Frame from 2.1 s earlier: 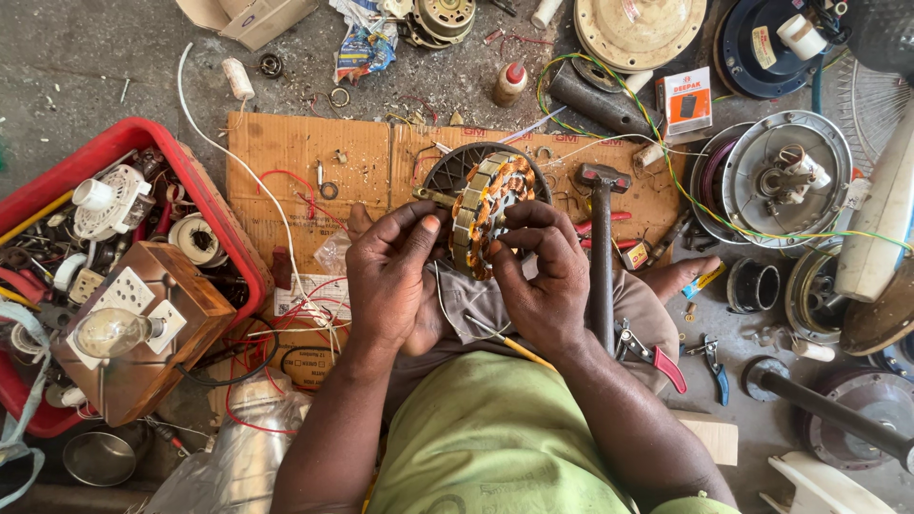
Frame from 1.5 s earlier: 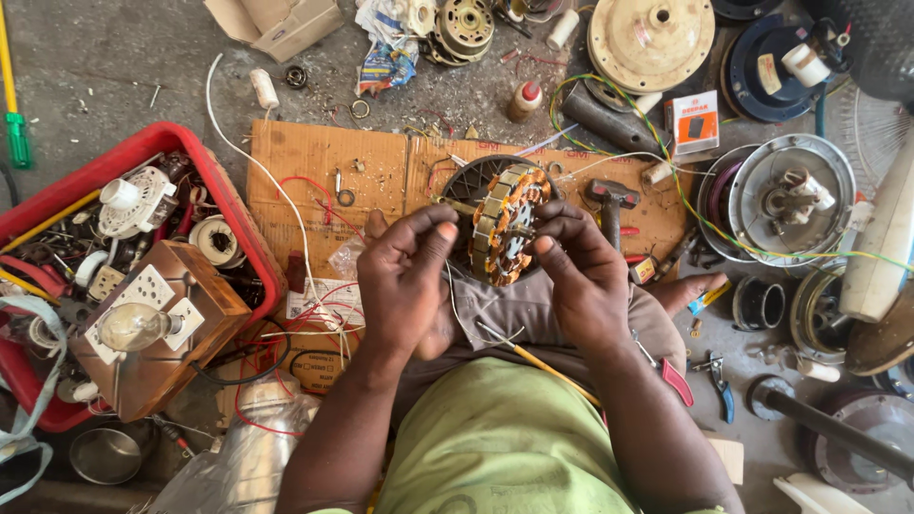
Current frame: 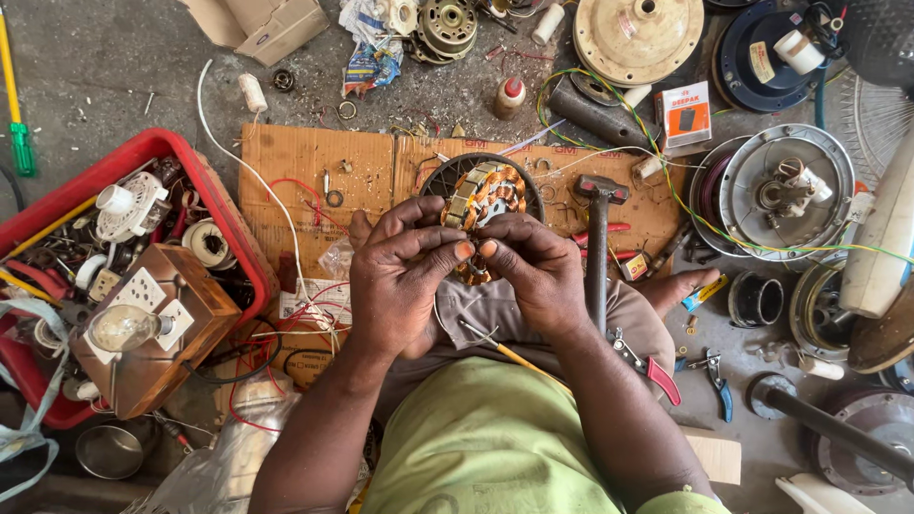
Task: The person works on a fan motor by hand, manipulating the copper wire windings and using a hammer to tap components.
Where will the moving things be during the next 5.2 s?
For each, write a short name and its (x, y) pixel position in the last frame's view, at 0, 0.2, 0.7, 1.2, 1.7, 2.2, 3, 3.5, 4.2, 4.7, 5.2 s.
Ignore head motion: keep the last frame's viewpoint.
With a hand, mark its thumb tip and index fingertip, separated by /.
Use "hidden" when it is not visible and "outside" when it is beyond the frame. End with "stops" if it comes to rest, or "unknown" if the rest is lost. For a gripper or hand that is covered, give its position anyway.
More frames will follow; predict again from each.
left hand: (466, 255)/(460, 236) (464, 254)/(459, 235) (471, 254)/(466, 235) (457, 242)/(456, 226) (439, 234)/(439, 216) (434, 229)/(435, 215) (441, 226)/(446, 212) (442, 225)/(448, 211) (436, 219)/(440, 205) (408, 214)/(409, 201) (358, 196)/(345, 192)
right hand: (490, 249)/(486, 239) (489, 250)/(487, 241) (490, 257)/(492, 243) (495, 250)/(499, 241) (496, 248)/(504, 242) (490, 246)/(495, 238) (488, 254)/(495, 231) (487, 249)/(493, 233) (488, 257)/(493, 234) (488, 256)/(495, 234) (448, 284)/(526, 168)

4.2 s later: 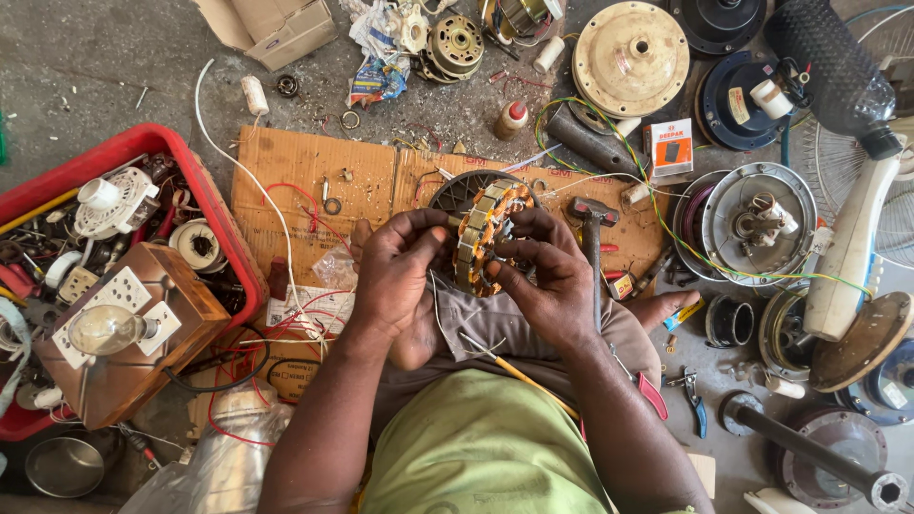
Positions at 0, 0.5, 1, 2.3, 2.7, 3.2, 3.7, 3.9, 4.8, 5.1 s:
fan motor stator with copper windings and shaft: (494, 236) (496, 236) (493, 235) (496, 230) (492, 231) (543, 270) (525, 282) (502, 270) (489, 276) (489, 278)
left hand: (440, 233)/(444, 220) (413, 227)/(414, 215) (363, 207)/(351, 203) (427, 245)/(421, 208) (429, 228)/(429, 210) (464, 284)/(454, 256) (500, 259)/(497, 240) (506, 256)/(505, 234) (514, 271)/(514, 258) (511, 269)/(512, 260)
right hand: (492, 273)/(498, 251) (491, 272)/(499, 251) (452, 298)/(533, 189) (457, 295)/(545, 180) (455, 293)/(539, 182) (532, 352)/(570, 216) (528, 374)/(555, 236) (573, 342)/(593, 246) (537, 321)/(529, 303) (532, 311)/(529, 297)

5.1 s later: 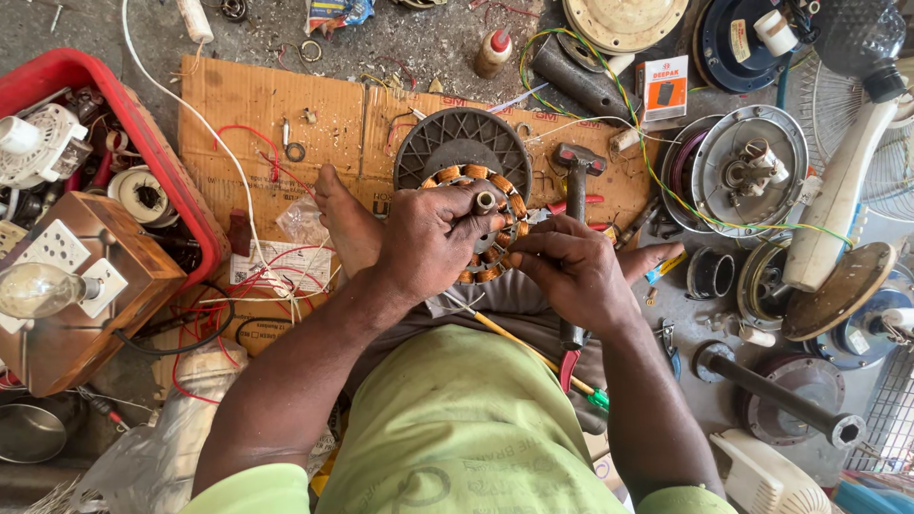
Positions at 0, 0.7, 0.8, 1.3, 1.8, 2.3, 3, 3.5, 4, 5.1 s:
fan motor stator with copper windings and shaft: (473, 224) (451, 224) (447, 222) (447, 218) (456, 204) (454, 194) (451, 185) (445, 179) (480, 191) (486, 188)
left hand: (497, 213)/(498, 203) (460, 141)/(461, 148) (457, 137)/(459, 144) (453, 128)/(453, 136) (439, 118)/(441, 123) (428, 110)/(434, 115) (422, 103)/(426, 113) (408, 103)/(414, 114) (452, 121)/(455, 128) (481, 129)/(459, 146)
right hand: (517, 260)/(514, 245) (491, 201)/(490, 200) (486, 196)/(484, 197) (480, 197)/(478, 192) (487, 242)/(485, 233) (482, 224)/(479, 219) (476, 235)/(471, 228) (503, 255)/(500, 244) (535, 322)/(527, 305) (550, 184)/(544, 168)

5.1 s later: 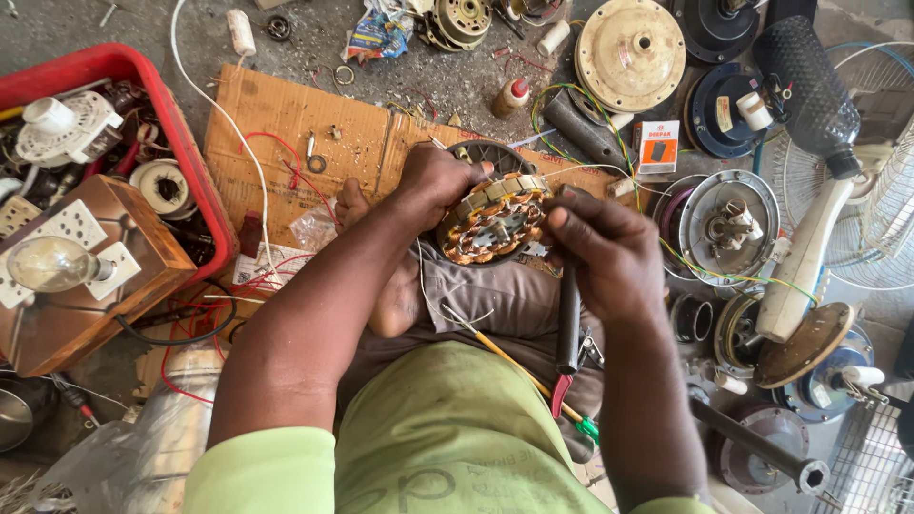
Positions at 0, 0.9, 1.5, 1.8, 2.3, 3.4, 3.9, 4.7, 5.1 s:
left hand: (497, 165)/(474, 177) (449, 204)/(449, 180) (456, 214)/(469, 200) (455, 219)/(475, 204) (470, 225)/(487, 214) (471, 225)/(478, 219) stops
right hand: (560, 218)/(555, 204) (517, 267)/(517, 258) (524, 261)/(526, 249) (536, 256)/(535, 241) (531, 266)/(526, 264) (494, 293)/(514, 216) (490, 317)/(482, 270) (477, 340)/(489, 264) (475, 334)/(489, 277)

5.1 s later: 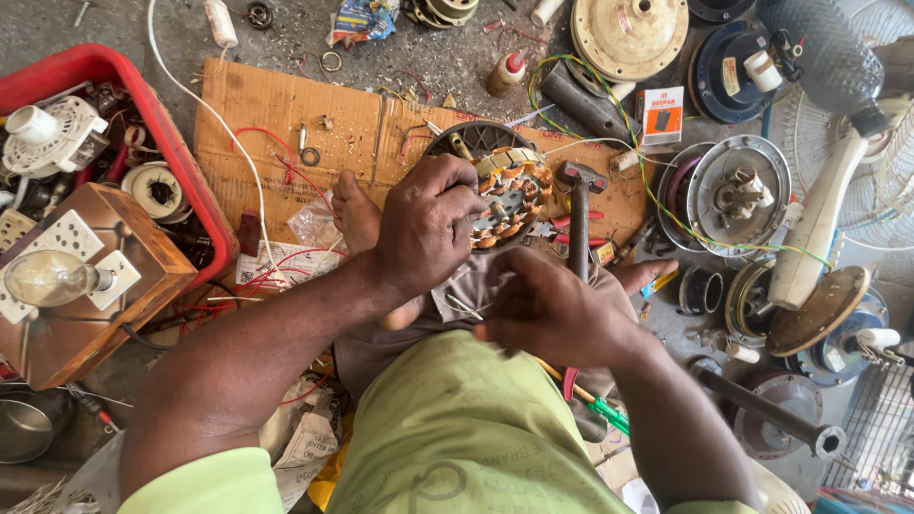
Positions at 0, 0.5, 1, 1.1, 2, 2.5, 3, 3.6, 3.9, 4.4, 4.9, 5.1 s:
fan motor stator with copper windings and shaft: (503, 197) (503, 196) (502, 195) (503, 198) (502, 199) (501, 199) (451, 205) (446, 194) (441, 191) (432, 195) (423, 194) (431, 195)
left hand: (471, 211)/(478, 209) (472, 212)/(480, 207) (474, 210)/(480, 205) (477, 209)/(480, 204) (481, 210)/(472, 199) (476, 214)/(482, 199) (424, 214)/(421, 205) (402, 207)/(405, 198) (404, 203)/(405, 197) (385, 202)/(382, 192) (389, 208)/(382, 193) (358, 202)/(346, 193)
right hand: (485, 322)/(496, 263) (483, 310)/(498, 219) (493, 290)/(524, 189) (503, 290)/(540, 205) (519, 299)/(516, 262) (511, 307)/(510, 270) (442, 295)/(489, 207) (431, 225)/(445, 230) (427, 224)/(427, 225) (452, 248)/(446, 246) (478, 260)/(475, 246) (446, 257)/(447, 237)

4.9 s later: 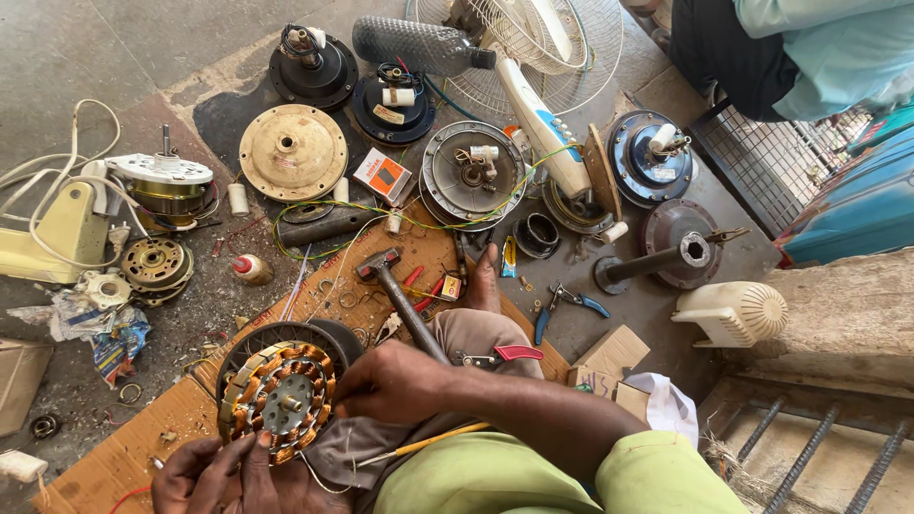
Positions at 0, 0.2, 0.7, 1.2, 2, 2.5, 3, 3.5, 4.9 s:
fan motor stator with copper windings and shaft: (280, 398) (277, 400) (296, 369) (297, 370) (298, 362) (307, 355) (310, 358) (308, 356) (297, 366)
left hand: (262, 440)/(243, 438) (244, 456)/(227, 462) (279, 455)/(277, 450) (271, 441)/(251, 426) (273, 421)/(260, 414) (276, 389)/(260, 371) (280, 379)/(251, 359) (278, 377)/(246, 354) (225, 404)/(227, 396)
right hand: (341, 413)/(332, 404) (304, 449)/(292, 434) (305, 437)/(288, 423) (311, 409)/(304, 405) (315, 401)/(309, 389) (319, 372)/(318, 362) (315, 369)/(312, 358) (299, 365)/(297, 355) (294, 388)/(294, 381)

